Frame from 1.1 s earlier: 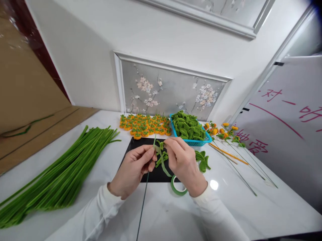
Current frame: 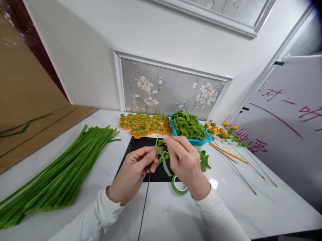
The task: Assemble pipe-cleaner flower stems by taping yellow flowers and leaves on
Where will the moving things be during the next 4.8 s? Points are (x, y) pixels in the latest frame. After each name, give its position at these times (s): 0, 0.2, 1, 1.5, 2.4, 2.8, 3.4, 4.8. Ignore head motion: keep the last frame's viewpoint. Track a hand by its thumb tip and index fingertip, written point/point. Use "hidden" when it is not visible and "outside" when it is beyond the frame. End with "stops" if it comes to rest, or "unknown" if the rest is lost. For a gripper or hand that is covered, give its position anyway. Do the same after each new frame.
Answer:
thin green wire stem: (147, 189) (143, 189) (140, 186) (140, 185) (140, 188) (141, 187) (141, 188) (139, 194)
small green pipe-cleaner leaf: (161, 142) (167, 139) (166, 151) (165, 145) (157, 144) (161, 143) (162, 142) (159, 142)
left hand: (158, 151)/(159, 158) (153, 148)/(153, 155) (149, 149)/(148, 155) (150, 150)/(149, 155) (152, 155)/(156, 156) (153, 155)/(159, 154) (154, 153)/(157, 155) (157, 157)/(155, 165)
right hand: (172, 146)/(162, 142) (177, 142)/(168, 138) (169, 147)/(166, 148) (168, 142)/(166, 143) (164, 142)/(161, 141) (167, 140)/(166, 138) (160, 144)/(161, 149) (157, 150)/(154, 148)

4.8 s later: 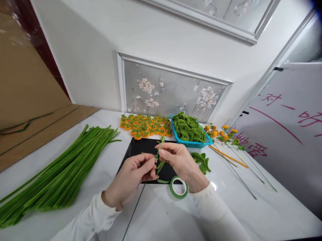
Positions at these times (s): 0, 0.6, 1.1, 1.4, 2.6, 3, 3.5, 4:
left hand: (159, 159)/(157, 166) (160, 160)/(156, 168) (158, 158)/(157, 166) (155, 156)/(155, 162) (155, 155)/(157, 148) (156, 156)/(159, 150) (155, 156)/(156, 151) (155, 157)/(157, 153)
right hand: (159, 151)/(156, 149) (157, 154)/(157, 154) (156, 154)/(156, 154) (155, 154)/(153, 152) (160, 148)/(166, 141) (160, 148)/(166, 142) (158, 149)/(161, 144) (153, 154)/(151, 151)

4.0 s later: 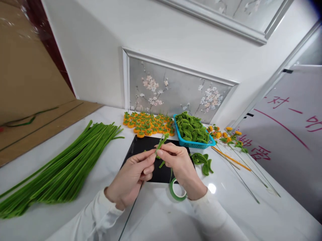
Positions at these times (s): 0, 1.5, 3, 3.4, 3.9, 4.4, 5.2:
thin green wire stem: (139, 191) (145, 192) (151, 186) (154, 186) (156, 186) (152, 186) (149, 186)
small green pipe-cleaner leaf: (164, 141) (165, 137) (171, 132) (171, 132) (168, 130) (170, 132) (165, 131)
left hand: (159, 155)/(161, 151) (159, 158)/(158, 173) (165, 160)/(163, 164) (166, 161)/(163, 168) (165, 160)/(165, 172) (164, 158)/(164, 168) (161, 156)/(158, 167)
right hand: (157, 152)/(155, 149) (161, 154)/(157, 154) (167, 147)/(168, 147) (167, 149)/(164, 147) (165, 151)/(163, 148) (165, 150)/(165, 152) (161, 152)/(157, 152)

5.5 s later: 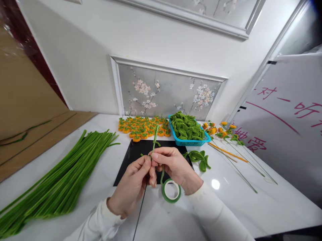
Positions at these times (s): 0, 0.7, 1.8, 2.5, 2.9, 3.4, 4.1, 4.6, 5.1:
thin green wire stem: (144, 189) (137, 192) (137, 191) (135, 192) (137, 191) (135, 190) (135, 192) stops
small green pipe-cleaner leaf: (155, 135) (151, 141) (151, 143) (150, 142) (150, 145) (146, 141) (151, 143) (154, 147) (154, 146)
left hand: (153, 158)/(153, 170) (149, 152)/(147, 158) (151, 156)/(150, 162) (150, 156)/(148, 162) (150, 156)/(148, 163) (147, 154)/(146, 160) (150, 157)/(148, 164) (150, 161)/(150, 169) (150, 162)/(151, 169)
right hand: (152, 156)/(149, 157) (145, 159)/(143, 161) (155, 137)/(156, 137) (158, 143)/(150, 135) (157, 141)/(152, 140) (162, 141)/(159, 129) (159, 139)/(156, 135) (156, 143)/(155, 143) (157, 142)/(158, 137)

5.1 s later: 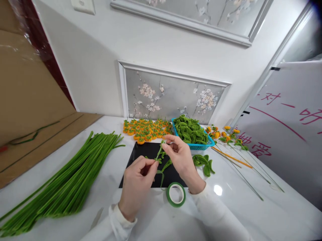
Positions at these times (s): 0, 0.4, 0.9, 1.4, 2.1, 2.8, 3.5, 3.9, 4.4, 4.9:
thin green wire stem: (142, 195) (137, 193) (143, 193) (145, 189) (151, 188) (154, 187) (150, 183) (149, 179) (150, 182) (147, 174)
small green pipe-cleaner leaf: (161, 149) (153, 143) (156, 143) (162, 139) (157, 139) (152, 140) (148, 139) (149, 139) (152, 143) (148, 143)
left hand: (157, 164)/(157, 171) (153, 157)/(152, 162) (154, 157)/(153, 159) (157, 160)/(160, 155) (158, 162)/(159, 155) (157, 162)/(155, 158) (150, 160)/(150, 155) (150, 161)/(150, 155) (153, 162)/(151, 159) (152, 160)/(150, 159)
right hand: (164, 144)/(165, 140) (155, 154)/(156, 157) (152, 160)/(155, 159) (157, 156)/(160, 154) (156, 161)/(153, 158) (176, 139)/(175, 139) (158, 132)/(154, 129) (151, 130)/(149, 128) (160, 131)/(155, 125) (145, 117)/(142, 116)

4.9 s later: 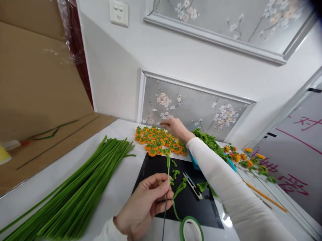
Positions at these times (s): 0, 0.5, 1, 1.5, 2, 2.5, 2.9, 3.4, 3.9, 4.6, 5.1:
thin green wire stem: (166, 201) (163, 196) (164, 200) (171, 225) (172, 223) (173, 226) (171, 223) (173, 226) (173, 226) (170, 226) (173, 230)
small green pipe-cleaner leaf: (168, 160) (164, 161) (166, 162) (178, 159) (183, 161) (183, 160) (182, 158) (184, 160) (182, 162) (182, 164) (180, 165)
yellow pipe-cleaner flower: (138, 131) (138, 131) (139, 127) (193, 192) (193, 184) (197, 166) (196, 168) (197, 168) (193, 168) (193, 171) (189, 173)
left hand: (172, 183)/(168, 180) (169, 181)/(164, 179) (168, 182)/(166, 179) (180, 188)/(176, 185) (184, 190)/(181, 190) (184, 189)/(181, 191) (184, 187)/(180, 184) (185, 188)/(184, 180) (185, 189)/(183, 185) (185, 193)/(183, 194) (184, 191)/(181, 194)
right hand: (163, 126)/(159, 125) (138, 136)/(137, 135) (145, 120)/(143, 121) (196, 172)/(195, 171) (199, 176)/(196, 168) (188, 177)/(184, 177) (186, 182)/(182, 177) (186, 186)/(184, 178) (182, 188)/(180, 179) (185, 190)/(177, 182) (191, 182)/(190, 173)

